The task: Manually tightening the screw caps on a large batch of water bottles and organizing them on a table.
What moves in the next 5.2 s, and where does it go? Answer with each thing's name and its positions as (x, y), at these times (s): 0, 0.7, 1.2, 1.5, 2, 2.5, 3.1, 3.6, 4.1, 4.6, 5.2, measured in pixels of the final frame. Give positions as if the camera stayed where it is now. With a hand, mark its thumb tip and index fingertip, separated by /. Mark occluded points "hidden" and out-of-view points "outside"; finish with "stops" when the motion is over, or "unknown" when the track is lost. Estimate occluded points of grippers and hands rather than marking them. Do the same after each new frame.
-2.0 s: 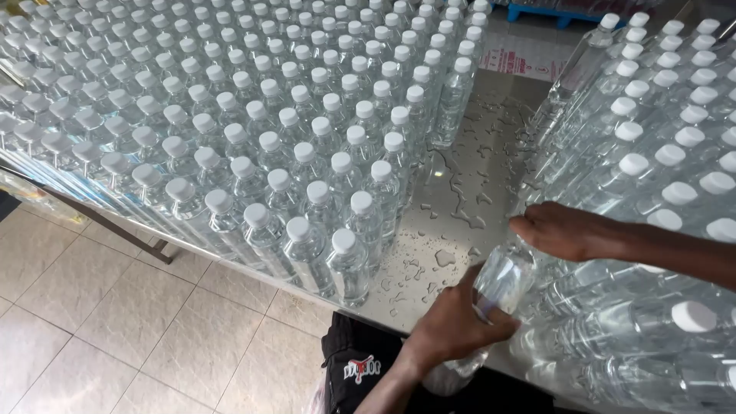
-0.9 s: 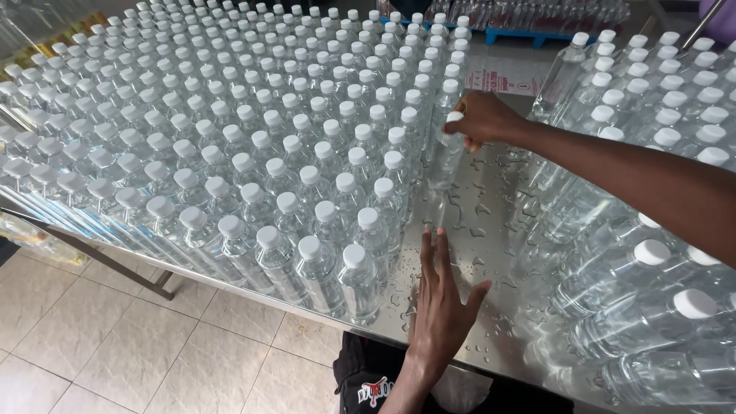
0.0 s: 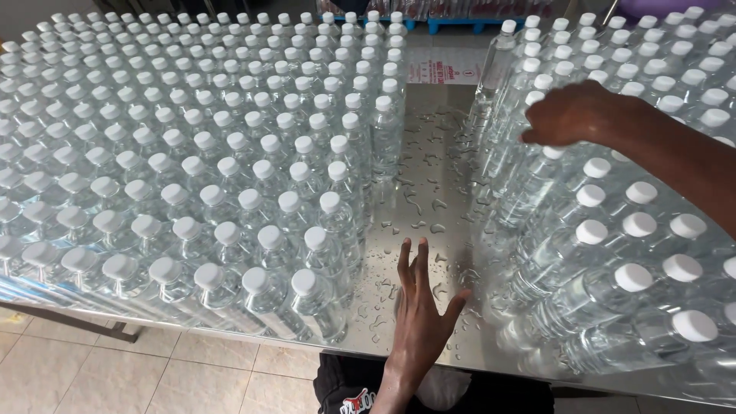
clear water bottle with white cap: (509, 173) (475, 254) (453, 285) (455, 286) (451, 284) (423, 286) (435, 297) (434, 302) (425, 305) (423, 308) (458, 319)
left hand: (469, 291)/(421, 240) (490, 305)/(436, 235) (459, 270)/(458, 259) (459, 269)/(459, 257) (457, 272)/(459, 258) (427, 297)/(444, 282) (448, 308)/(450, 289) (437, 317)/(458, 301) (405, 296)/(462, 283) (395, 301)/(464, 293) (417, 309)/(497, 301)
right hand: (519, 139)/(539, 124) (487, 221)/(475, 213) (428, 202)/(429, 194) (436, 190)/(433, 183) (441, 193)/(441, 193) (443, 219)/(417, 211) (431, 225)/(469, 228) (436, 233)/(477, 231) (437, 229)/(431, 239) (438, 240)/(447, 237) (447, 240)/(474, 230)

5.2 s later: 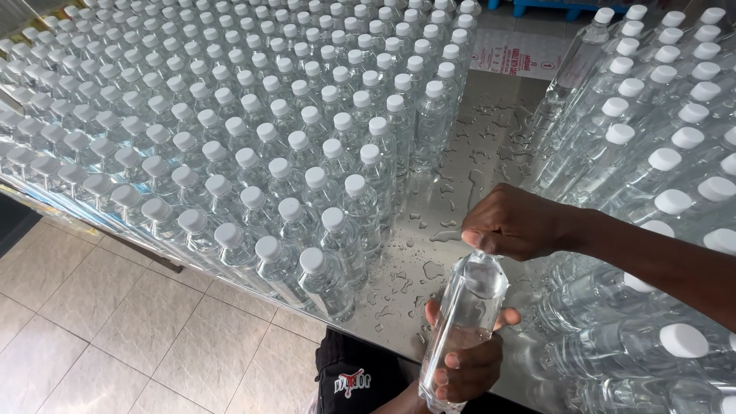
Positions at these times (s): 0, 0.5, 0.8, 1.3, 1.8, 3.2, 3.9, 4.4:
clear water bottle with white cap: (465, 325) (461, 300) (467, 267) (468, 232) (440, 160) (424, 152) stops
clear water bottle with white cap: (587, 305) (587, 305) (587, 305) (587, 305) (587, 305) (586, 308) (497, 307) (481, 296)
left hand: (428, 304)/(514, 317) (454, 285)/(511, 277) (512, 290)/(478, 249) (476, 260)/(449, 211) (481, 269)/(424, 212) (498, 308)/(476, 252) (519, 320)/(503, 268) (478, 269)/(485, 267)
right hand: (472, 242)/(506, 237) (475, 209)/(515, 210) (464, 198)/(517, 215) (474, 175)/(505, 207) (433, 133)/(447, 125) (605, 295)/(613, 268) (501, 240)/(483, 233) (483, 193)/(486, 190)

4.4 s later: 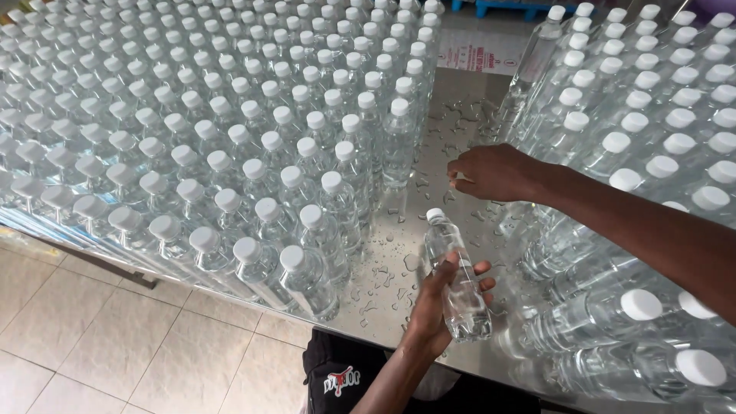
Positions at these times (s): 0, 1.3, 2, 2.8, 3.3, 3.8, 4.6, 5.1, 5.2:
clear water bottle with white cap: (457, 279) (420, 284) (423, 280) (419, 301) (436, 335) (446, 305) (399, 192) (385, 174) (385, 174)
left hand: (453, 255)/(460, 253) (426, 291)/(444, 268) (438, 279)/(444, 261) (409, 302)/(463, 285) (404, 338)/(490, 348) (463, 315)/(468, 287) (436, 267)/(379, 216) (436, 269)/(392, 221) (440, 273)/(396, 223)
right hand: (454, 183)/(457, 181) (451, 218)/(434, 211) (440, 215)/(445, 218) (435, 232)/(453, 215) (458, 265)/(481, 271) (477, 227)/(497, 239) (383, 165)/(398, 153) (412, 166)/(408, 114) (468, 155)/(484, 146)

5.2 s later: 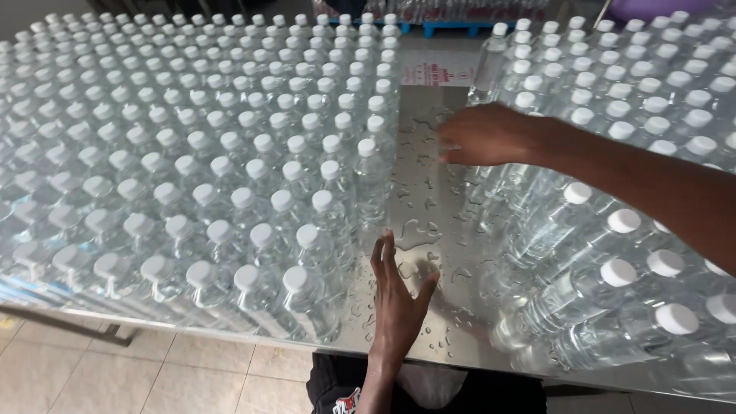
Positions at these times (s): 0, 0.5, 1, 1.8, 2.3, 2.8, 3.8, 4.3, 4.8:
clear water bottle with white cap: (542, 231) (536, 229) (471, 275) (455, 279) (437, 275) (431, 281) (421, 288) (420, 291) (445, 317)
left hand: (436, 274)/(388, 232) (467, 288)/(425, 238) (498, 307)/(460, 252) (465, 271)/(465, 261) (452, 279)/(439, 250) (455, 302)/(434, 265) (438, 293)/(441, 289) (424, 296)/(432, 279) (416, 311)/(486, 315)
right hand: (444, 161)/(457, 150) (547, 210)/(550, 195) (472, 236)/(455, 233) (436, 192)/(438, 194) (434, 205)/(416, 205) (427, 218)/(470, 212) (428, 221)/(434, 223) (427, 218)/(451, 223) (443, 231)/(461, 232)

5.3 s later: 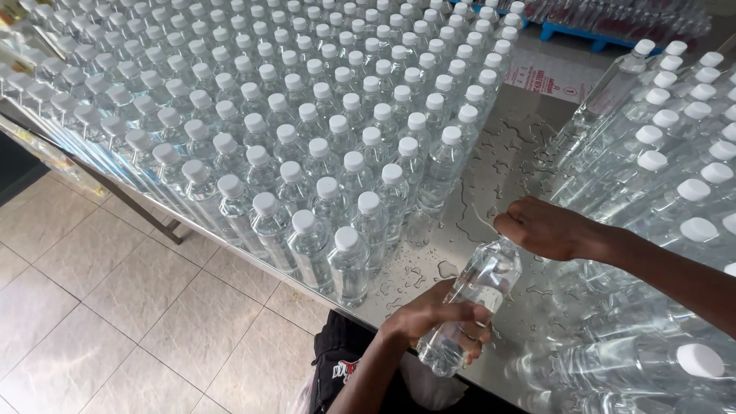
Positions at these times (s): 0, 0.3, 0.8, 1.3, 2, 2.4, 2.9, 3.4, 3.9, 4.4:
clear water bottle with white cap: (471, 306) (485, 286) (470, 243) (431, 205) stops
clear water bottle with white cap: (624, 365) (624, 365) (624, 365) (624, 365) (624, 365) (624, 365) (599, 361) (516, 327) (520, 325) (511, 316)
left hand: (487, 317)/(485, 304) (500, 314)/(473, 248) (486, 267)/(441, 215) (481, 292)/(440, 227) (479, 288)/(443, 232) (497, 314)/(480, 256) (575, 401)/(572, 306) (524, 318)/(525, 295) (521, 300)/(529, 294) (518, 300)/(521, 294)
right hand: (504, 223)/(530, 224) (506, 222)/(530, 223) (477, 212)/(477, 206) (447, 199)/(453, 147) (471, 213)/(469, 160) (653, 328)/(658, 315) (615, 358)/(608, 326) (515, 211)/(506, 213) (512, 210)/(504, 216) (516, 218)/(510, 222)

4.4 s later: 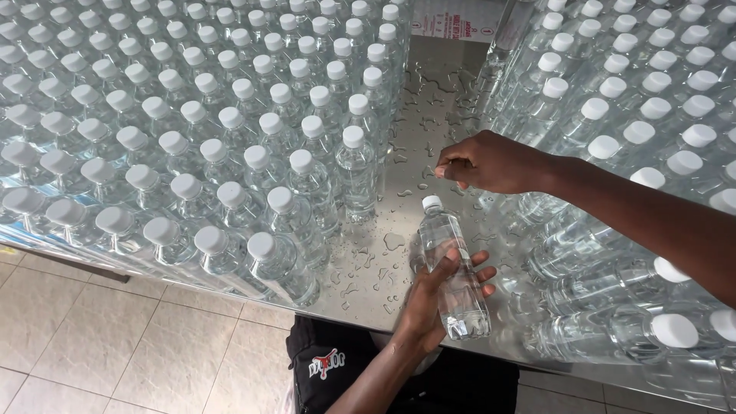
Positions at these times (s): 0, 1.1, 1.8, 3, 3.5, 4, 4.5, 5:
clear water bottle with white cap: (451, 271) (408, 273) (422, 260) (422, 283) (417, 297) (430, 287) (456, 260) (453, 241)
left hand: (456, 253)/(461, 245) (419, 284)/(429, 252) (425, 239)/(447, 243) (434, 283)/(446, 270) (398, 274)/(472, 289) (432, 270)/(480, 256) (477, 281)/(439, 234) (438, 254)/(444, 208)
right hand: (441, 172)/(439, 178) (439, 206)/(439, 203) (436, 161)/(466, 183) (439, 196)/(478, 212) (449, 210)/(459, 209) (449, 183)/(482, 187) (498, 196)/(491, 196) (489, 193)/(513, 220)

